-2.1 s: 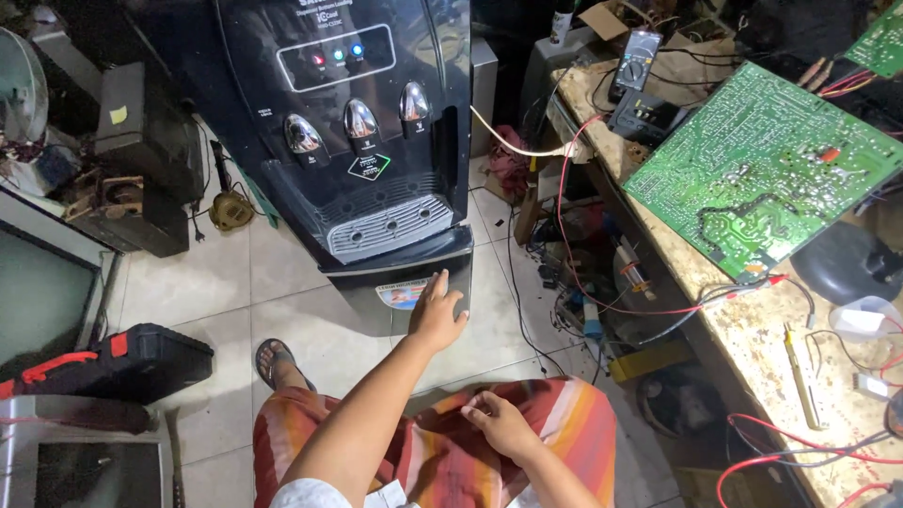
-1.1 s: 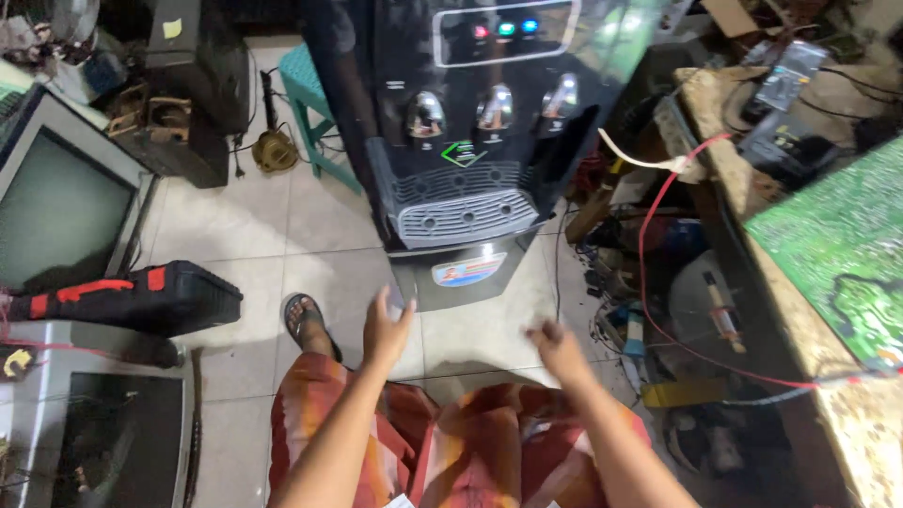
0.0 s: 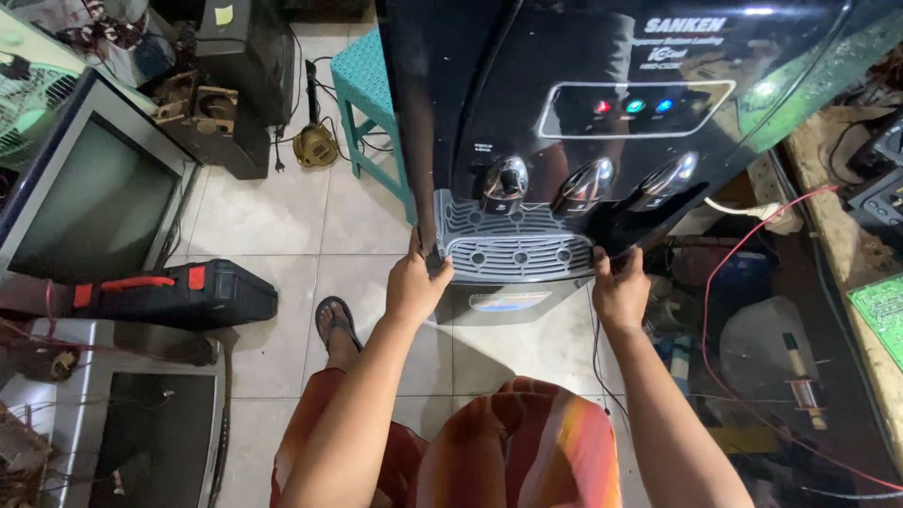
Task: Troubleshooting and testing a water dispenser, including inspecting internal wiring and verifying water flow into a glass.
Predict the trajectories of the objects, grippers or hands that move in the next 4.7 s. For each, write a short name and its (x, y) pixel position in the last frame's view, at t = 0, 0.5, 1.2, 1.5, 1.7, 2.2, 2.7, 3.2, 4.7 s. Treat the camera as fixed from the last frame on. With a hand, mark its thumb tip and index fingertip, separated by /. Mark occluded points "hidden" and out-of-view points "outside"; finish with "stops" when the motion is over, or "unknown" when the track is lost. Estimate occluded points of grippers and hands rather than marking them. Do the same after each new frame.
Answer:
black water dispenser: (550, 162) (552, 162) (585, 154) stops
left hand: (454, 257)/(425, 237) (454, 268)/(418, 237) outside outside outside outside (600, 28)/outside (608, 84)/outside (623, 73)/outside
right hand: (598, 250)/(615, 254) (594, 266)/(614, 262) (578, 437)/(589, 422) (632, 459)/(636, 448) (647, 467)/(653, 456) (663, 473)/(675, 466) (638, 452)/(644, 444) stops

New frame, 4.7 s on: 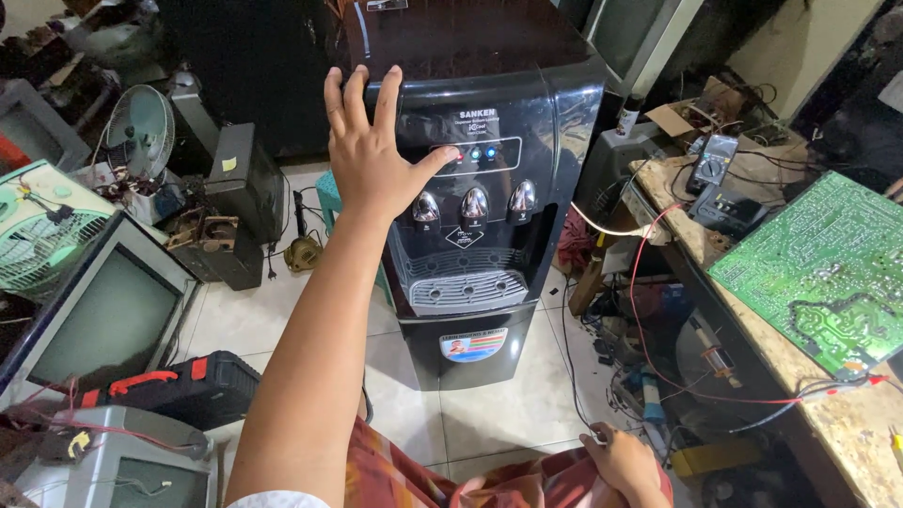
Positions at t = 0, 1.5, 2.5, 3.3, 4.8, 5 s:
left hand: (456, 149)/(396, 72) (444, 135)/(400, 81) stops
right hand: (585, 439)/(594, 436) (471, 295)/(456, 314) (429, 204)/(409, 217) (417, 234)/(423, 244) (430, 212)/(416, 216) (431, 207)/(418, 216)

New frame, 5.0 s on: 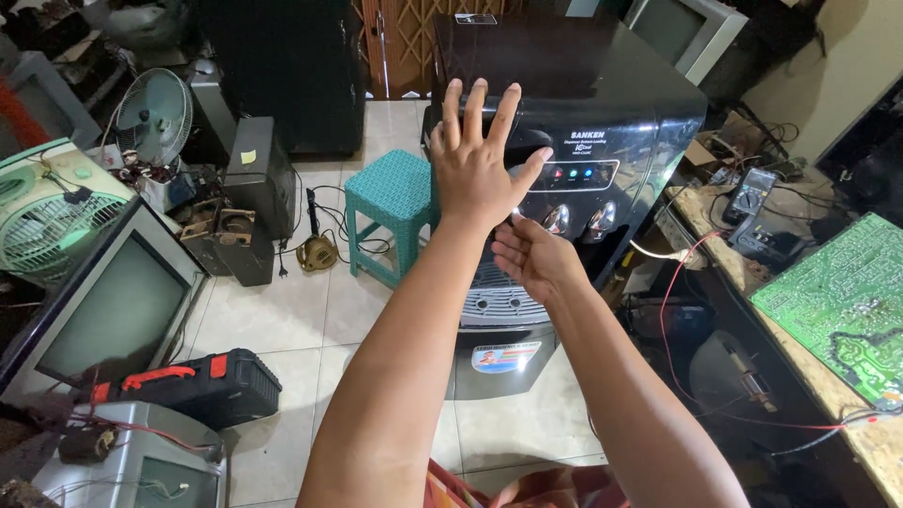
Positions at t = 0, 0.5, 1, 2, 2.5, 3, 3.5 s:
right hand: (521, 216)/(505, 224) (515, 211)/(503, 223) (503, 214)/(499, 233) (508, 220)/(490, 240) (502, 327)/(486, 339) (520, 246)/(513, 257) (522, 219)/(502, 227)

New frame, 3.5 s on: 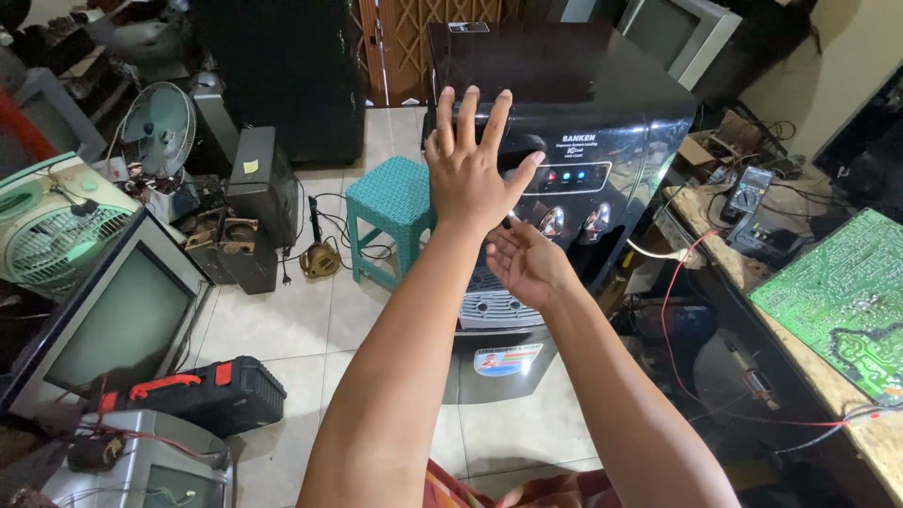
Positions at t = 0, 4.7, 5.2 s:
right hand: (517, 220)/(497, 228) (475, 317)/(473, 322) (472, 242)/(488, 242)

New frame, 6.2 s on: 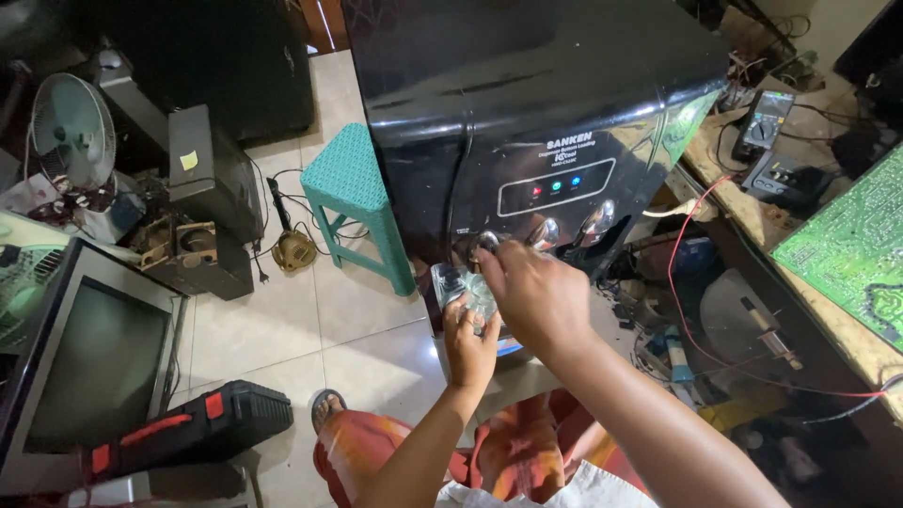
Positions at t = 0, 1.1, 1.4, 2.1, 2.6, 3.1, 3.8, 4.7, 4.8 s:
left hand: (498, 315)/(481, 326) (497, 317)/(480, 321) (504, 317)/(482, 329) (501, 315)/(482, 320) (495, 315)/(478, 316) (490, 311)/(465, 297) (493, 303)/(471, 284) stops
right hand: (482, 261)/(509, 262) (497, 262)/(467, 164) (499, 279)/(499, 281) (500, 245)/(486, 261) (484, 250)/(506, 143) (508, 245)/(487, 125) (509, 243)/(480, 126) stops

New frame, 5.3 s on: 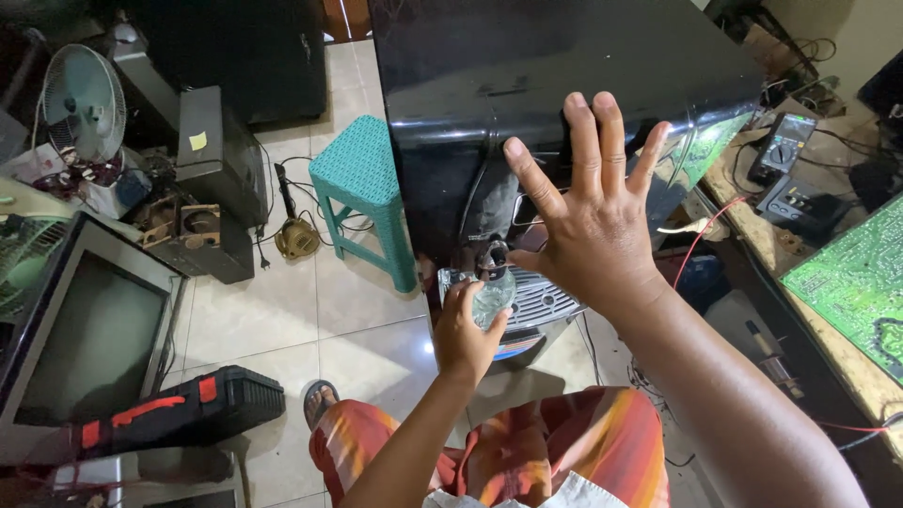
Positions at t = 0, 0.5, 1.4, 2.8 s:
left hand: (505, 313)/(481, 284) (504, 311)/(484, 284) (516, 344)/(503, 325) (480, 325)/(459, 320)
right hand: (518, 261)/(504, 138) (521, 254)/(506, 139) (570, 435)/(570, 405) outside

